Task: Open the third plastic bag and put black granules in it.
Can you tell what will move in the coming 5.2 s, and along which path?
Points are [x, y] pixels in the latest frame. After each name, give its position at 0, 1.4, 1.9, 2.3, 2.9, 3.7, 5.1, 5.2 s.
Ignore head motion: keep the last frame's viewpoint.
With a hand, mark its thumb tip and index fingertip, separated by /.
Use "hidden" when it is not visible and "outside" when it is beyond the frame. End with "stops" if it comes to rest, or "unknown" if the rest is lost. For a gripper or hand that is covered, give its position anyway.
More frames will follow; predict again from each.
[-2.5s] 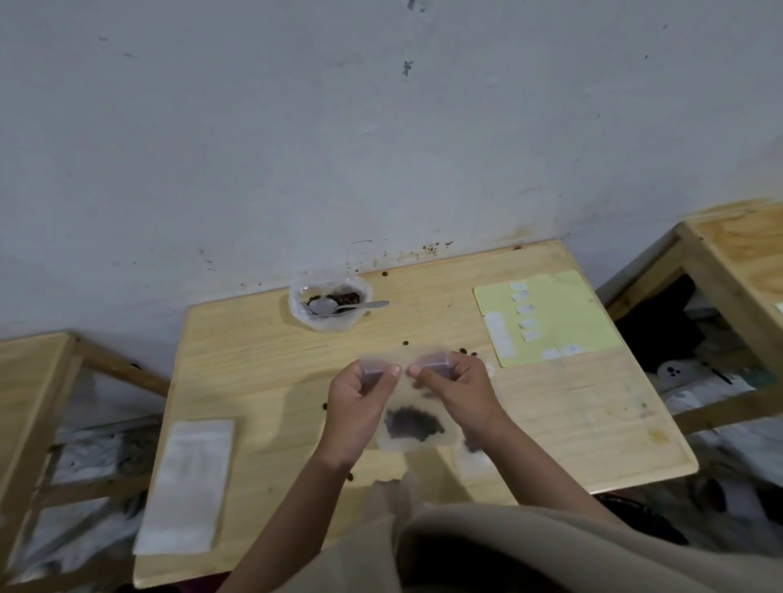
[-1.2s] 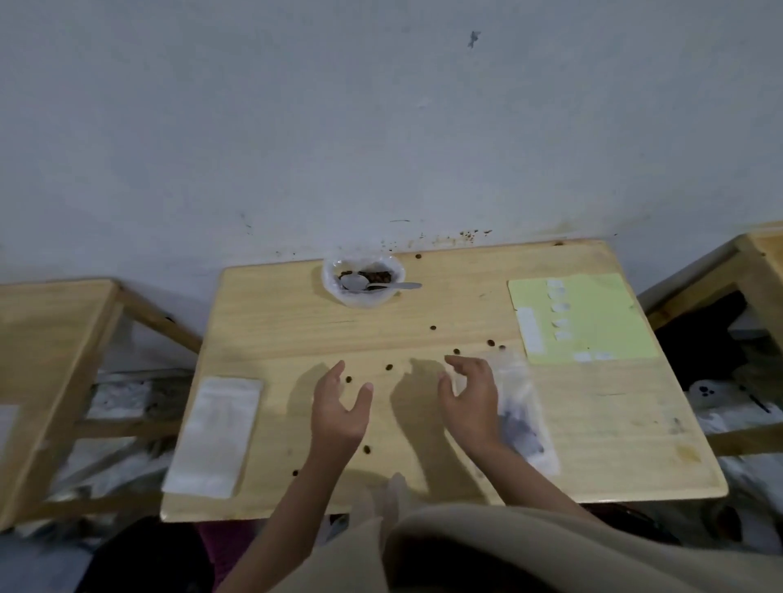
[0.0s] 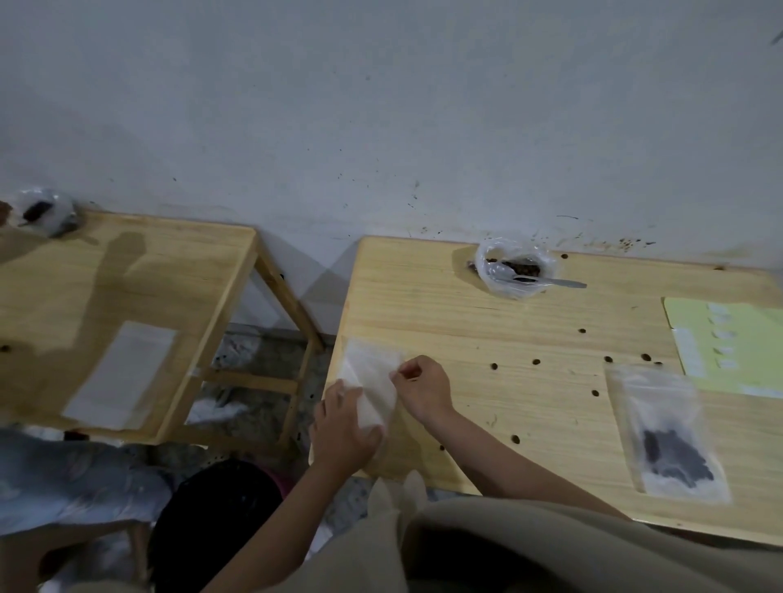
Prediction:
translucent zip bag: [371, 389] [608, 302] [667, 305] [667, 298] [661, 291] [669, 312] [608, 295] [598, 293]
left hand: [382, 422]/[358, 384] [562, 297]/[557, 286] [594, 304]/[591, 300] [590, 303]/[594, 303] [582, 302]/[586, 306] [589, 334]/[580, 343] [568, 370]/[521, 289] [560, 370]/[512, 289]
right hand: [394, 372]/[398, 373] [554, 304]/[563, 317] [593, 315]/[595, 325] [588, 315]/[589, 319] [605, 300]/[611, 311] [625, 296]/[635, 306] [594, 327]/[601, 300] [587, 320]/[595, 296]

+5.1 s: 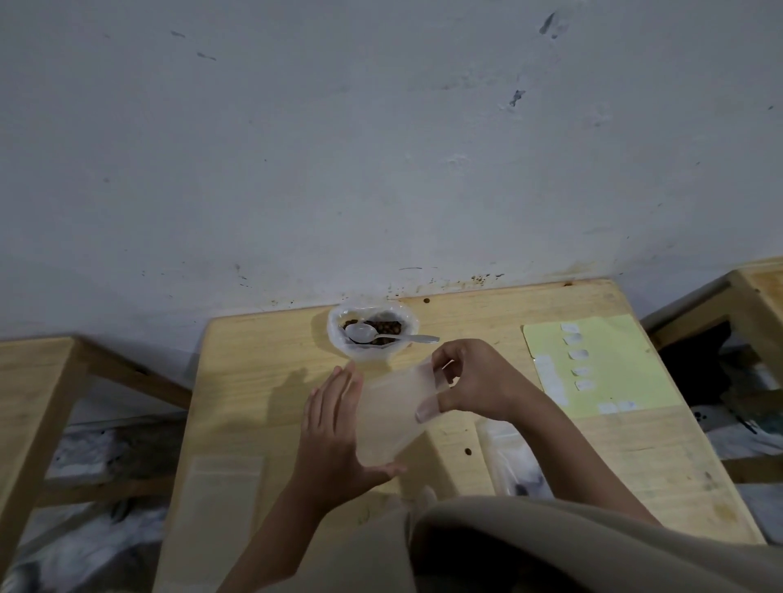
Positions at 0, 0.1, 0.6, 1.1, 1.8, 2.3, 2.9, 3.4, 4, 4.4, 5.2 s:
translucent zip bag: [394, 411] [389, 409] [371, 387] [362, 378] [377, 371] [368, 375] [359, 377] [363, 377] [358, 382] [361, 385] [366, 382]
metal spoon: [389, 335] [389, 335] [397, 336] [385, 324] [410, 331] [420, 336] [420, 329] [397, 340] [421, 330] [431, 331] [393, 343]
left hand: [411, 461]/[357, 373] [404, 463]/[350, 372] [405, 411]/[357, 352] [391, 388]/[339, 327] [409, 401]/[360, 323] [400, 396]/[346, 325] [389, 399]/[339, 335] [394, 401]/[348, 334] [389, 404]/[338, 341] [390, 399]/[335, 340] [395, 402]/[347, 343]
right hand: [414, 422]/[425, 381] [409, 412]/[422, 375] [424, 335]/[436, 333] [392, 323]/[397, 310] [424, 326]/[415, 324] [443, 333]/[435, 329] [450, 322]/[440, 320] [416, 336]/[408, 334] [456, 328]/[445, 324] [461, 331]/[450, 327] [408, 344]/[402, 338]

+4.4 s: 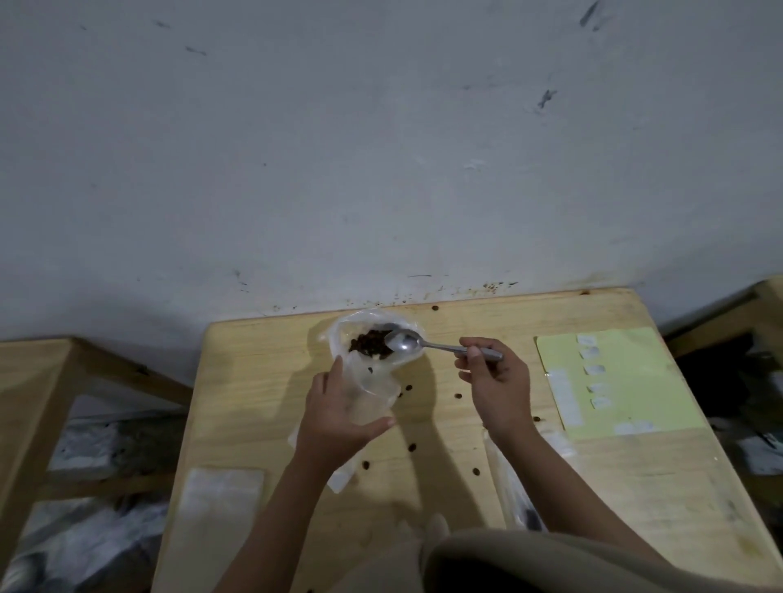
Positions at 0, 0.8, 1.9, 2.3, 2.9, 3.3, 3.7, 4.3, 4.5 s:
translucent zip bag: [365, 401] [370, 399] [361, 395] [385, 388] [463, 462] [507, 489] [545, 473] [605, 464] [595, 477]
metal spoon: [440, 346] [399, 354] stops
left hand: [395, 417]/[338, 352] [401, 421]/[351, 355] [393, 408]/[334, 350] [426, 406]/[339, 333] [420, 417]/[422, 410] [463, 437]/[468, 453] [535, 438]/[523, 448] [583, 419]/[584, 424] [565, 419]/[562, 439]
right hand: [473, 348]/[461, 344] [415, 356]/[409, 350] [426, 344]/[439, 329] [418, 371]/[407, 369] [495, 409]/[497, 420] [535, 432]/[549, 453] [553, 440]/[561, 443] [631, 412]/[642, 427] [621, 410]/[628, 429]

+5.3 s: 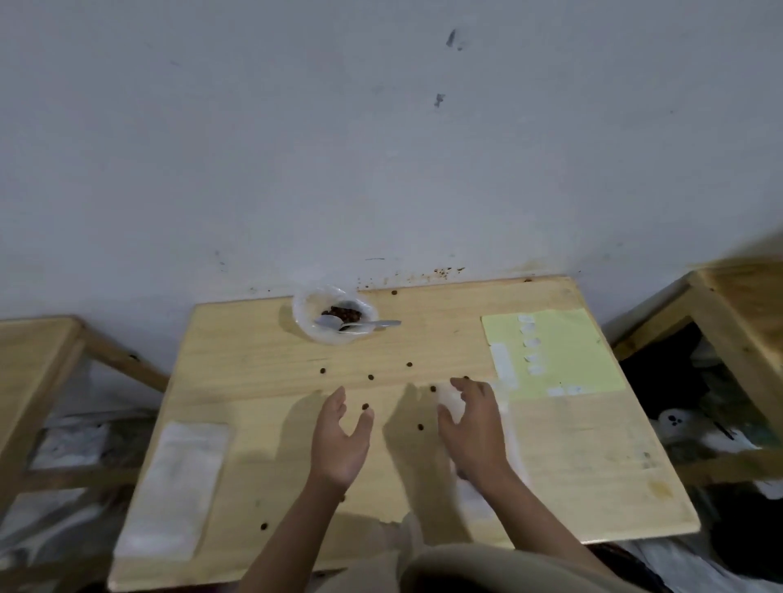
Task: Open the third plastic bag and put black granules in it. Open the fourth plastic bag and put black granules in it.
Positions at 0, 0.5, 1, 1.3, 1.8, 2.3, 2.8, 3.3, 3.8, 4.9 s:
translucent zip bag: [175, 489] [175, 489] [184, 479] [170, 485] [205, 469] [310, 379] [395, 381] [388, 384] [380, 410] [376, 382]
left hand: [370, 409]/[344, 386] [182, 487]/[150, 465] [194, 508]/[167, 469] [176, 501]/[149, 464] [182, 451]/[191, 418] [317, 378]/[297, 383] [398, 369]/[383, 356] [391, 383]/[372, 384] [385, 399]/[385, 398] [383, 390]/[383, 383]
right hand: [442, 406]/[450, 379] [227, 468]/[242, 452] [198, 459]/[218, 444] [193, 449]/[192, 455] [245, 434]/[245, 443] [322, 401]/[332, 412] [398, 396]/[414, 403] [393, 417]/[404, 397] [404, 403]/[402, 398] [399, 388]/[383, 390]

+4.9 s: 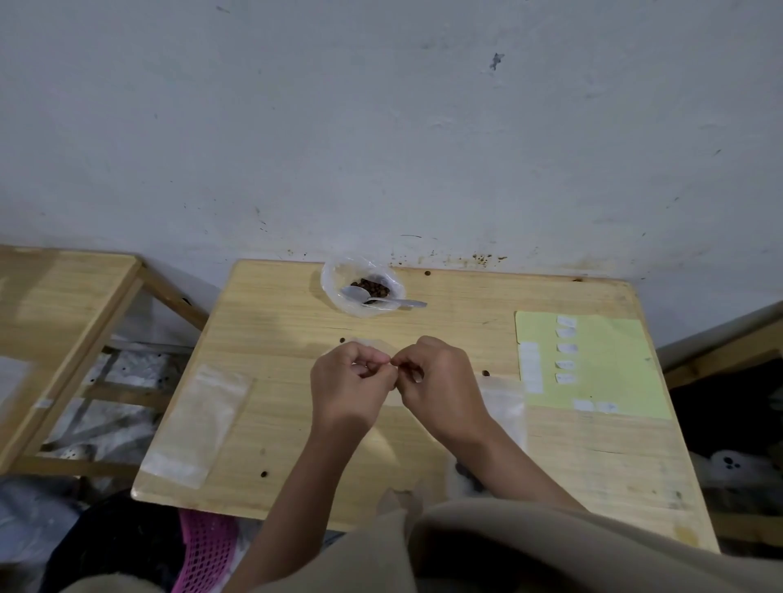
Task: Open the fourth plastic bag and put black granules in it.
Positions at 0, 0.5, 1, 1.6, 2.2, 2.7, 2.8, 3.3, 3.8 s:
translucent zip bag: [382, 361] [394, 377] [394, 378] [313, 361] [273, 339] [319, 312] [325, 309] stops
left hand: [388, 370]/[387, 363] [387, 399]/[389, 393] [418, 436]/[368, 325] [313, 421]/[278, 320] [289, 378]/[273, 301] [329, 341]/[324, 276] [335, 337]/[334, 273] stops
right hand: [404, 370]/[388, 369] [427, 365]/[407, 360] [410, 379]/[422, 379] [330, 376]/[355, 357] [337, 311]/[343, 319] [397, 294]/[401, 294] [393, 288]/[393, 289] [405, 284]/[402, 298] [404, 305]/[391, 306]

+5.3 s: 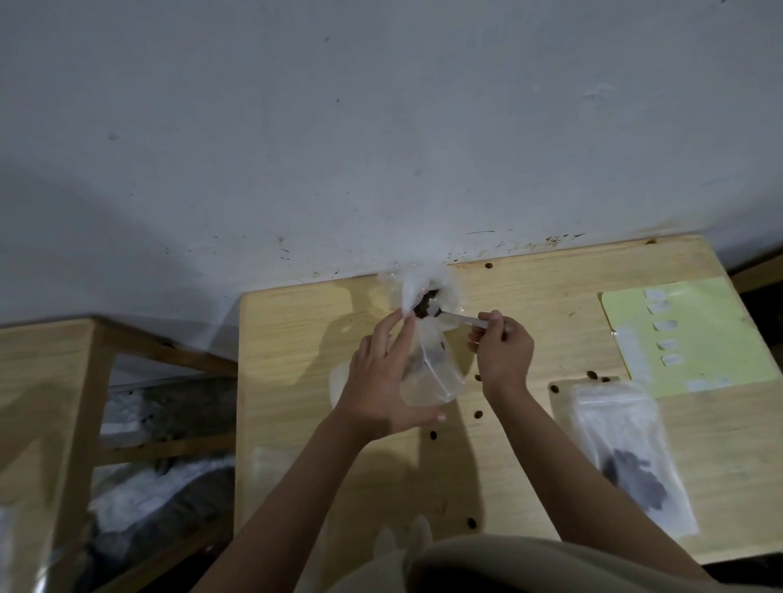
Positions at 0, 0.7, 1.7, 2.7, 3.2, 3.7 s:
translucent zip bag: [420, 370] [402, 376] [415, 365] [409, 376] [418, 386] [414, 372]
metal spoon: [464, 318] [483, 324] [463, 309] [477, 323] [493, 357] [457, 316]
left hand: [452, 413]/[413, 308] [437, 412]/[383, 315] [455, 400]/[398, 302] [450, 402]/[392, 312] [457, 413]/[393, 325] [459, 402]/[373, 316]
right hand: [497, 314]/[477, 319] [532, 321]/[508, 326] [487, 314]/[475, 306] [521, 324]/[497, 327] [545, 342]/[521, 348] [490, 311]/[474, 314]

